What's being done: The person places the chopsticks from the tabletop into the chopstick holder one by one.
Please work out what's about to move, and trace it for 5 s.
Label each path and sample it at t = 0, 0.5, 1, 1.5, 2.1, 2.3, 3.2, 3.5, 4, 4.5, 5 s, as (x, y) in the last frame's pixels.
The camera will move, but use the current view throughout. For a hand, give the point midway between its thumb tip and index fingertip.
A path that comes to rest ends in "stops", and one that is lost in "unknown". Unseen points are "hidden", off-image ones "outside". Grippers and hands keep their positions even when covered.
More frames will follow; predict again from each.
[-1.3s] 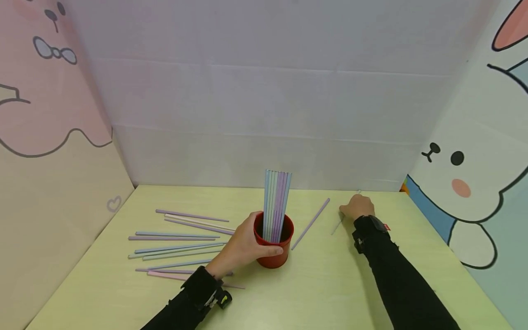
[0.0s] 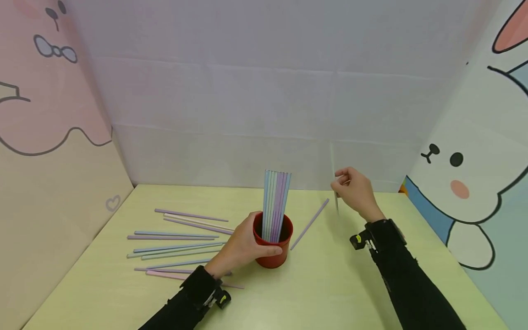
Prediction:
pale green chopstick: (334, 179) (314, 165) (296, 187) (289, 204) (285, 210) (285, 210) hidden hidden hidden hidden hidden
purple chopstick: (310, 224) (310, 224) (310, 224) (310, 224) (310, 224) (310, 224) (310, 224) (310, 224) (313, 228) (322, 232) (313, 196)
right hand: (335, 180) (313, 167) (294, 188) (290, 206) (295, 206) (304, 194) (320, 204) (321, 208) (320, 212) (317, 215) (312, 178)

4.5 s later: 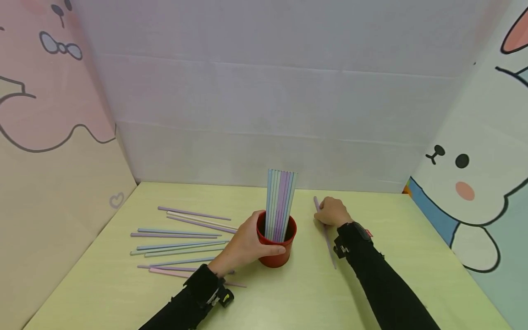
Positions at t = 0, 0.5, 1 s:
purple chopstick: (325, 232) (318, 196) (309, 169)
right hand: (320, 215) (316, 178) (312, 154)

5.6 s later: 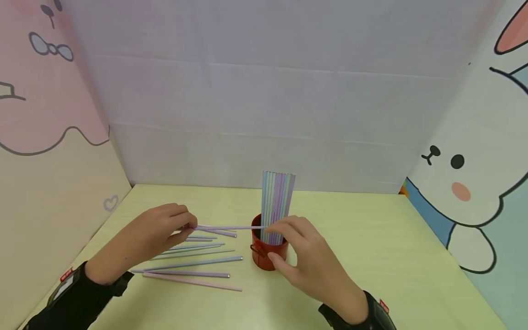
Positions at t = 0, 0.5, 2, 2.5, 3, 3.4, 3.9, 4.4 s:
purple chopstick: (221, 227) (234, 255) (307, 186) (298, 195) (293, 203) (289, 210) stops
left hand: (191, 232) (240, 257) (260, 219) (270, 231) (272, 231) (272, 231) (266, 228) (214, 208)
right hand: (268, 244) (260, 261) (303, 191) (297, 193) (291, 202) (288, 210) (292, 204) (276, 221)

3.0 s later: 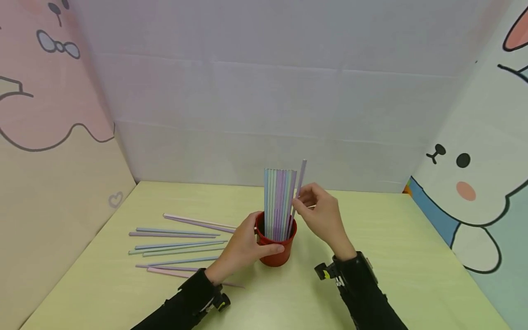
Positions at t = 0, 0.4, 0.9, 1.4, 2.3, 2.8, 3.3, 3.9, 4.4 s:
pale pink chopstick: (200, 221) (200, 221) (200, 221) (200, 221) (202, 221) (205, 204) (230, 209) (255, 231) (292, 240)
left hand: (275, 228) (275, 228) (269, 226) (218, 205) (182, 219) (178, 209) (193, 214) (247, 232) (259, 238)
right hand: (294, 199) (291, 208) (295, 202) (279, 218) (267, 242) (269, 237) (271, 226) (267, 235) (269, 241)

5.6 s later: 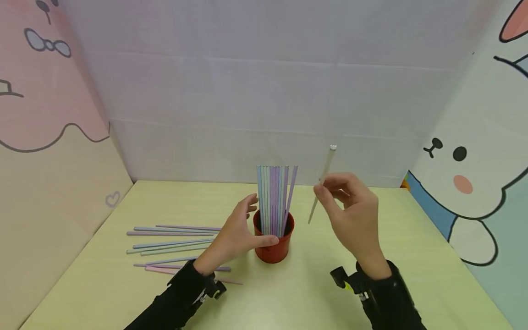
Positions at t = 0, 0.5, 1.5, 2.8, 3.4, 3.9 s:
pale pink chopstick: (322, 183) (304, 194) (290, 205) stops
purple chopstick: (196, 227) (196, 227) (196, 227) (198, 231) (199, 229) (206, 201)
left hand: (268, 215) (273, 223) (267, 215) (200, 230) (203, 230) (206, 204)
right hand: (317, 188) (302, 191) (295, 199) (282, 227) (270, 229) (270, 229)

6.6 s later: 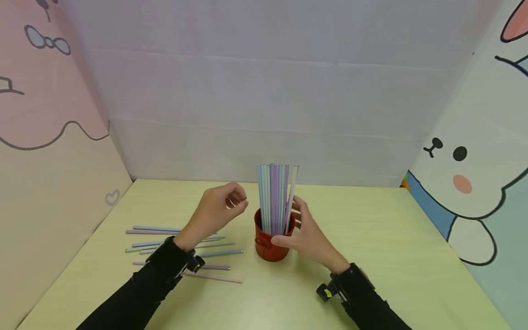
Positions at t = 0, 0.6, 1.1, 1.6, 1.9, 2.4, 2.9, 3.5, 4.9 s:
light blue chopstick: (174, 229) (174, 229) (174, 229) (179, 226) (187, 218) (225, 219) (245, 229) (294, 242) (302, 186)
left hand: (244, 203) (185, 215) (163, 228) (160, 227) (166, 223) (189, 219) (241, 231) (266, 239) (276, 222)
right hand: (280, 215) (279, 232) (274, 241) (274, 246) (274, 243) (279, 230) (274, 238) (276, 242) (301, 185)

